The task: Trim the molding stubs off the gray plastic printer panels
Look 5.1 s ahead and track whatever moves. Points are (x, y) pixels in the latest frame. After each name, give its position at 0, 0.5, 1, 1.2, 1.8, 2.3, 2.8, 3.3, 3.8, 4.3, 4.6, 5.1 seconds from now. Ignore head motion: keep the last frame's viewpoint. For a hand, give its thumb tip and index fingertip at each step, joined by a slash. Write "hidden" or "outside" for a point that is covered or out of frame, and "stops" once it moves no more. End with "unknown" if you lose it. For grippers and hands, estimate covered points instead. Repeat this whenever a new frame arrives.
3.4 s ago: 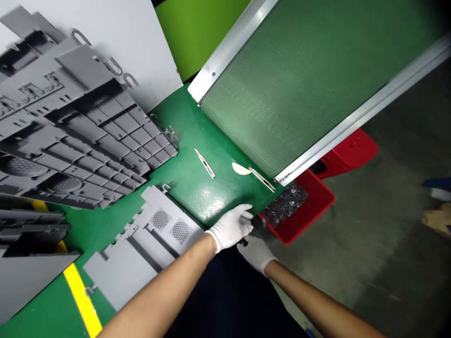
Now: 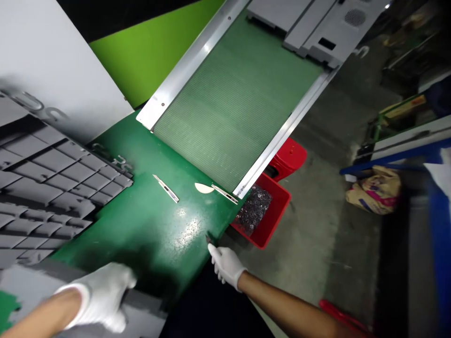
gray plastic printer panel: hidden hidden outside outside outside outside outside outside outside (118, 334) (103, 337) outside
red and black side cutters: (210, 241) (189, 234) (185, 269) (187, 268) (185, 270) (184, 270) (182, 271) (192, 255) (200, 253) (176, 252) (135, 256) (127, 249)
right hand: (210, 244)/(213, 262) (190, 237)/(195, 253) (184, 273)/(199, 275) (183, 272)/(198, 273) (182, 275)/(196, 274) (181, 276)/(196, 269) (178, 279)/(194, 273) (188, 260)/(202, 261) (198, 256)/(206, 266) (172, 257)/(183, 265) (132, 260)/(151, 263) (121, 255)/(142, 255)

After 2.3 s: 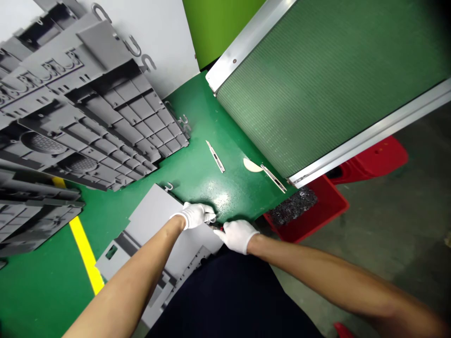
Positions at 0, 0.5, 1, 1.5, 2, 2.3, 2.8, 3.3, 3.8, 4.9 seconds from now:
gray plastic printer panel: (163, 255) (164, 256) (161, 248) (161, 248) (167, 248) (160, 246) stops
red and black side cutters: (218, 227) (216, 227) (227, 218) (234, 219) (214, 211) (183, 201) (177, 193) (175, 195) (174, 195) (172, 193)
left hand: (215, 218)/(211, 222) (215, 217)/(210, 221) (220, 206)/(214, 213) (186, 175)/(177, 179) (182, 182)/(173, 188) (177, 179)/(174, 186) (177, 179)/(175, 186) (174, 180)/(171, 188) stops
right hand: (215, 230)/(227, 231) (213, 232)/(224, 233) (224, 221)/(234, 227) (233, 221)/(237, 232) (212, 213)/(218, 224) (182, 203)/(193, 211) (174, 196)/(187, 203) (172, 197)/(185, 204) (169, 198)/(185, 201) (167, 195)/(181, 201)

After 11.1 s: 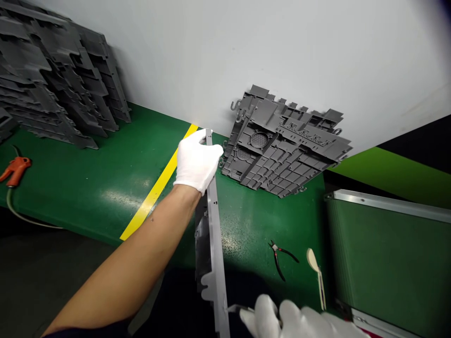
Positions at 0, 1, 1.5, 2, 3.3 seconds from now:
gray plastic printer panel: (211, 239) (207, 238) (194, 219) (195, 218) (200, 220)
slim silver utility knife: hidden hidden (228, 193) (209, 156) (211, 171)
left hand: (216, 153)/(217, 139) (212, 150)/(212, 135) (204, 126)/(206, 141) (201, 123)/(205, 141) (205, 123)/(210, 141)

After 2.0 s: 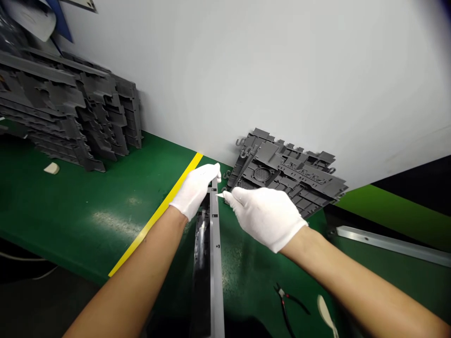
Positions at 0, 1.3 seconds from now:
slim silver utility knife: (225, 196) (230, 213)
right hand: (227, 196)/(241, 209) (236, 208)/(253, 229)

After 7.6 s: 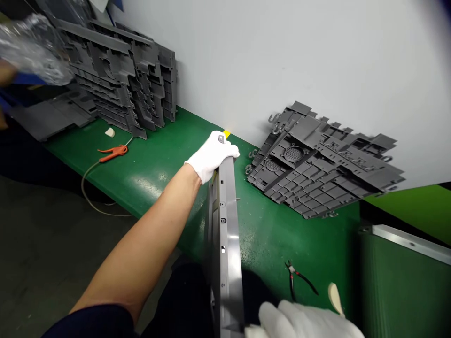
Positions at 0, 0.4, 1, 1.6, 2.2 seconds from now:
gray plastic printer panel: (225, 244) (229, 228) (216, 219) stops
slim silver utility knife: hidden (263, 234) (219, 149) stops
left hand: (241, 155)/(226, 143) (248, 142)/(229, 143) (218, 122)/(214, 141) (220, 127)/(213, 142) (220, 128)/(214, 142)

